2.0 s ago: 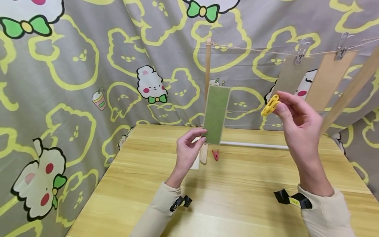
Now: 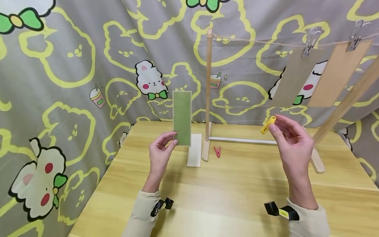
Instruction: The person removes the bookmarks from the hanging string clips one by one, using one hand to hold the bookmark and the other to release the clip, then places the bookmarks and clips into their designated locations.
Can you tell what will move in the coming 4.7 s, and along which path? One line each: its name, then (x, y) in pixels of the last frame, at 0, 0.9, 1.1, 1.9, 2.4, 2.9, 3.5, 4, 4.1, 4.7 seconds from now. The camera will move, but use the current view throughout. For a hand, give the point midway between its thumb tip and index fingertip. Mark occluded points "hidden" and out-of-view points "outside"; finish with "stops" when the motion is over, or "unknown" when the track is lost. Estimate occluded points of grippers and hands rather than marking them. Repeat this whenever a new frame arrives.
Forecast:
green bookmark: (182, 118) (179, 125) (177, 126) (176, 132) (176, 135) (177, 139) (177, 143) (177, 146) stops
yellow clothespin: (268, 124) (259, 127) (258, 127) (253, 132) (249, 135) (245, 138) (239, 143) (233, 147) (233, 148) (230, 151)
left hand: (176, 138) (172, 138) (172, 139) (171, 141) (171, 144) (172, 148) (173, 150) (172, 153) stops
right hand: (276, 122) (266, 124) (265, 125) (258, 128) (253, 131) (249, 133) (242, 138) (236, 142) (235, 142) (232, 145)

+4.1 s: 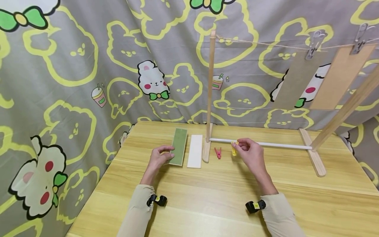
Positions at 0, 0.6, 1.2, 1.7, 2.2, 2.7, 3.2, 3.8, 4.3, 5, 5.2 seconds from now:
green bookmark: (178, 147) (180, 149) (179, 153) (178, 154) stops
yellow clothespin: (234, 149) (232, 152) (228, 157) stops
left hand: (173, 153) (175, 155) (176, 157) (175, 157) (176, 158) (176, 157) (178, 154) (183, 151) (184, 146) (191, 143) (196, 141)
right hand: (236, 144) (233, 147) (230, 150) (227, 148) (228, 150) (228, 152) (231, 147) (236, 143) (239, 141) (253, 136) (261, 133)

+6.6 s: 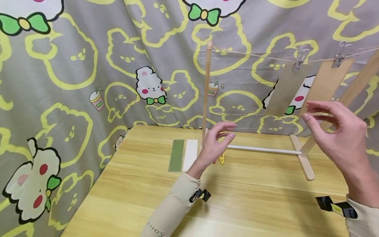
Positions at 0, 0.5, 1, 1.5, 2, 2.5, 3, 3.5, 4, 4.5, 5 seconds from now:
gray bookmark: (287, 88) (287, 88) (287, 88) (287, 88) (286, 91) (286, 95) stops
left hand: (237, 131) (252, 122) (265, 113) (275, 109) (273, 109) (273, 112) (274, 112) (273, 113) (270, 112) stops
right hand: (308, 111) (316, 91) (323, 67) (321, 56) (320, 49) (319, 44) (317, 41) (313, 45) (311, 44) (308, 47) (316, 38)

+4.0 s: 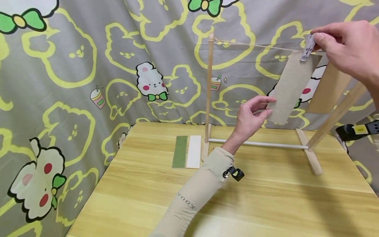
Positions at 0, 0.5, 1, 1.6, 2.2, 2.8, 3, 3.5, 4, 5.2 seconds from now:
gray bookmark: (291, 88) (292, 88) (291, 89) (286, 92) (282, 99) (273, 107) (269, 108) (259, 112) (248, 117) (220, 122)
gray clothespin: (308, 49) (308, 49) (313, 42) (322, 28) (326, 41) (318, 64) (314, 70) (307, 84) (303, 96) (291, 119)
left hand: (276, 106) (276, 106) (275, 106) (271, 108) (266, 116) (259, 122) (256, 124) (247, 127) (236, 132) (210, 139)
right hand: (320, 32) (317, 35) (327, 25) (341, 10) (342, 27) (332, 51) (327, 57) (318, 77) (312, 91) (299, 117)

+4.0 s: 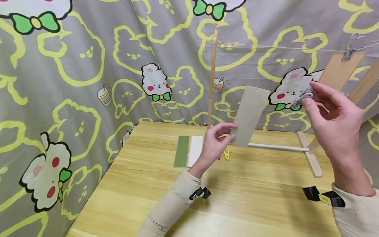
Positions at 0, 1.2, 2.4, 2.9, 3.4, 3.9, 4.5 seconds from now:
gray bookmark: (249, 117) (220, 122) (196, 120) (184, 120) (178, 124) (176, 131) (174, 135)
gray clothespin: (302, 97) (290, 119) (268, 128) (265, 130) (260, 133) (256, 137) (252, 140)
left hand: (237, 131) (212, 138) (189, 136) (179, 134) (173, 137) (171, 140) (169, 143)
right hand: (311, 93) (298, 118) (274, 127) (270, 128) (265, 130) (260, 133) (254, 136)

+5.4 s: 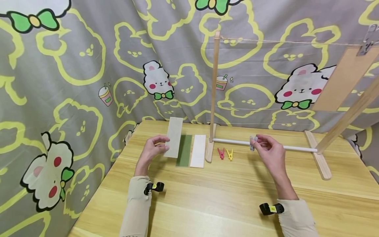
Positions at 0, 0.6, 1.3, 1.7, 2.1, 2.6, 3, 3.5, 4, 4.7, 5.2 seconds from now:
gray bookmark: (174, 137) (170, 141) (172, 145) (172, 147) (170, 149) (170, 149) (169, 153) stops
gray clothespin: (253, 143) (248, 146) (247, 147) (244, 149) (242, 154) (241, 157) stops
left hand: (168, 145) (165, 148) (164, 152) (165, 153) (165, 155) (164, 153) (162, 150) (165, 145) (169, 140) (178, 135) (182, 134)
right hand: (255, 139) (251, 142) (249, 144) (247, 145) (244, 149) (243, 152) (244, 150) (248, 145) (253, 139) (262, 135) (267, 134)

